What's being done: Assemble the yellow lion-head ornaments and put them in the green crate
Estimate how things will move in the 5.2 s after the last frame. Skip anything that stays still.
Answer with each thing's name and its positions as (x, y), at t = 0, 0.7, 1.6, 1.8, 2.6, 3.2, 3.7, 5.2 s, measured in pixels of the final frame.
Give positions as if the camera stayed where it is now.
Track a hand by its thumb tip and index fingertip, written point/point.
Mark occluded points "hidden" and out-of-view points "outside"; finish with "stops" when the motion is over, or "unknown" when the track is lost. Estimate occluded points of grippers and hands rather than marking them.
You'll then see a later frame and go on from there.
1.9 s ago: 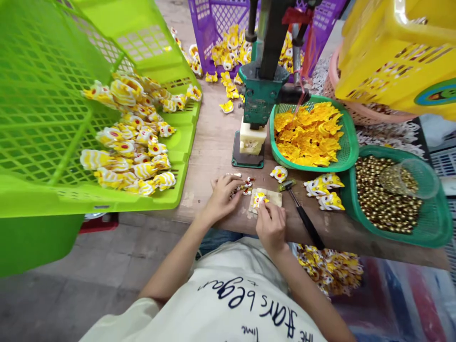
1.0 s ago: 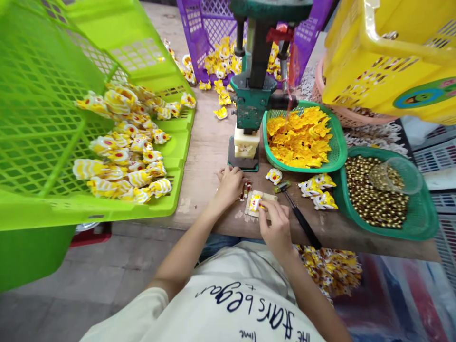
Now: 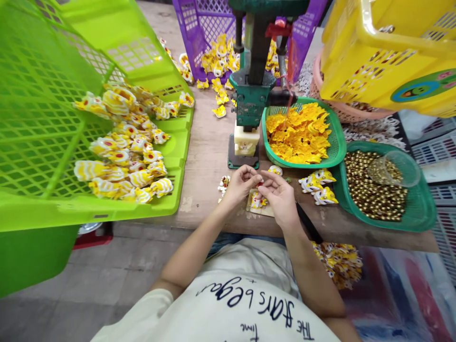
yellow and white lion-head ornament: (258, 200) (257, 201) (258, 201) (254, 202) (259, 200) (259, 200) (258, 203) (232, 183)
black-handled hammer: (305, 220) (305, 220) (305, 220) (305, 220) (296, 217) (290, 229) (283, 231) (311, 219)
left hand: (265, 175)/(255, 178) (258, 189)/(251, 195) (258, 190)/(250, 194) (256, 191)/(250, 196) (258, 192)/(251, 195) (258, 192)/(251, 195) (259, 193)/(253, 195) (243, 185)/(234, 171)
right hand: (258, 187)/(260, 175) (256, 188)/(260, 193) (259, 188)/(259, 194) (259, 191)/(258, 195) (307, 223)/(308, 221) (299, 242)/(294, 248) (290, 243)/(287, 248) (263, 211)/(262, 194)

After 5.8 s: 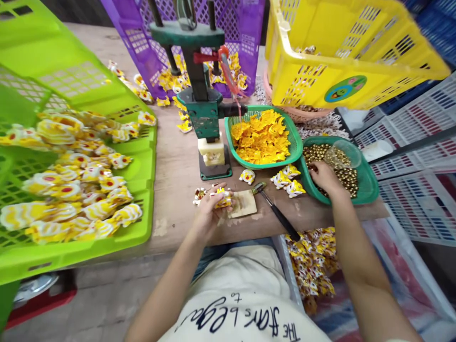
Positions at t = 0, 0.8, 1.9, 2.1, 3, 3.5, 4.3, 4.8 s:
yellow and white lion-head ornament: (222, 197) (237, 204) (240, 200) (241, 200) (252, 200) (262, 208) (229, 219) (235, 215)
yellow and white jaw piece: (185, 126) (185, 126) (185, 126) (185, 126) (185, 126) (194, 155) (211, 203) (221, 203)
left hand: (225, 193)/(226, 183) (239, 198)/(241, 189) (242, 201)/(241, 186) (244, 202)/(245, 187) (239, 193)/(240, 180) unknown

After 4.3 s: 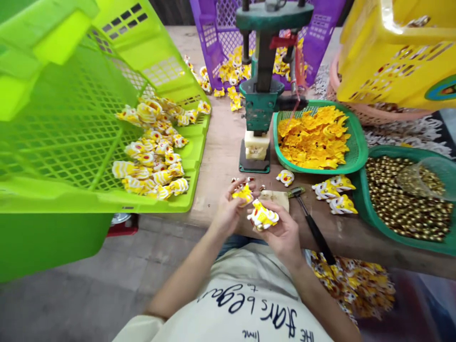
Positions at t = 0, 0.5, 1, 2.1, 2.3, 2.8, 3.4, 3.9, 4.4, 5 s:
yellow and white lion-head ornament: (262, 216) (267, 214) (263, 216) (249, 205) (246, 204) (258, 207) (262, 208) (264, 209) (262, 209) (260, 202)
yellow and white jaw piece: (243, 194) (253, 197) (260, 200) (248, 192) (246, 191) hidden hidden hidden hidden hidden
orange-yellow plastic piece: hidden hidden hidden hidden (302, 144) (272, 194) (271, 196) (273, 196) hidden hidden
left hand: (248, 201)/(246, 180) (255, 197)/(260, 186) (257, 197)/(267, 191) (241, 185)/(253, 181) (239, 184)/(251, 181) (253, 183)/(267, 182) (264, 190)/(265, 187) (269, 191)/(268, 188) (267, 193)/(267, 189) (261, 185)/(266, 178)
right hand: (254, 227)/(260, 203) (261, 221)/(267, 199) (268, 222)/(261, 204) (289, 157)/(292, 149) (297, 151)/(297, 143) (279, 196)/(278, 189) (279, 203)/(273, 193) (277, 205)/(275, 195) (318, 146)/(317, 138) (295, 177)/(298, 163)

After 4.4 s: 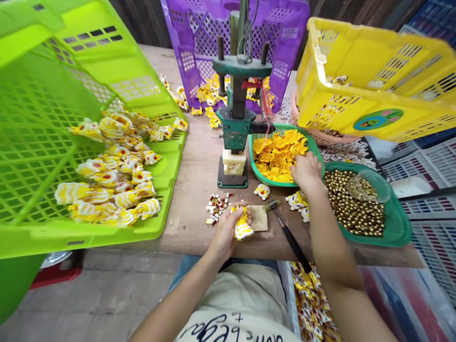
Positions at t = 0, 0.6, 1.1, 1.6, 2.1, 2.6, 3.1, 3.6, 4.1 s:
yellow and white lion-head ornament: (242, 225) (240, 218) (247, 225) (250, 231) (253, 234) (250, 234) (252, 238) (249, 237) (244, 214)
orange-yellow plastic piece: hidden (268, 185) (258, 205) (250, 218) (253, 221) (252, 223) (250, 224) (250, 226) (245, 206)
left hand: (246, 208)/(246, 204) (240, 201)/(245, 193) (249, 205)/(254, 199) (245, 204)/(257, 207) (244, 206)/(259, 207) (246, 206)/(259, 210) (263, 228)/(264, 213) (260, 233)/(259, 207) (241, 204)/(244, 191)
right hand: (288, 162)/(287, 156) (271, 192)/(272, 179) (263, 212)/(262, 203) (257, 223)/(253, 220) (261, 229)/(259, 224) (260, 229)/(257, 227) (259, 236)/(259, 231) (253, 231)/(252, 216) (250, 220)/(252, 208)

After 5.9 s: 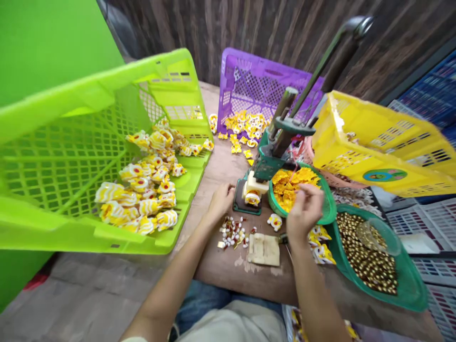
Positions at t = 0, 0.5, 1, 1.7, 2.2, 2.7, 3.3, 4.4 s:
yellow and white lion-head ornament: (252, 198) (252, 198) (252, 198) (252, 198) (252, 198) (252, 202) (314, 266) (311, 256)
small white and yellow lion head: (274, 221) (274, 221) (274, 221) (274, 221) (274, 221) (274, 221) (274, 221) (286, 228)
press lever with red knob: hidden hidden hidden (290, 191) (293, 161) (296, 139) stops
left hand: (235, 188)/(238, 187) (243, 180)/(246, 176) (244, 181)/(246, 177) (243, 181)/(247, 178) (241, 193)/(240, 189) (247, 207)/(249, 202) (293, 259)/(294, 259) (282, 235)/(287, 230)

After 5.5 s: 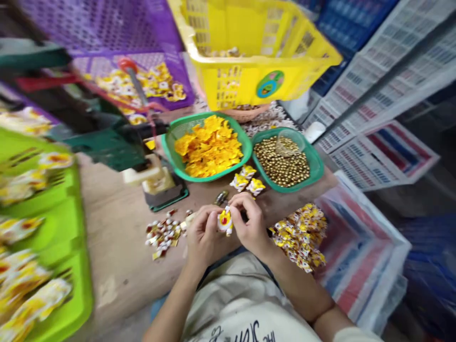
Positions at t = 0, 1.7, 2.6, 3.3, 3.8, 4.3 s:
yellow and white lion-head ornament: hidden hidden outside (197, 234) (195, 230) (197, 228)
left hand: (216, 213)/(226, 215) (168, 253)/(150, 231) (46, 270)/(39, 255) (203, 239)/(203, 222) (201, 239)/(196, 227) (191, 235)/(192, 224)
right hand: (234, 208)/(232, 213) (214, 231)/(204, 233) (184, 219)/(182, 219) (206, 226)/(202, 226) (201, 228)/(191, 228) (209, 226)/(204, 228)

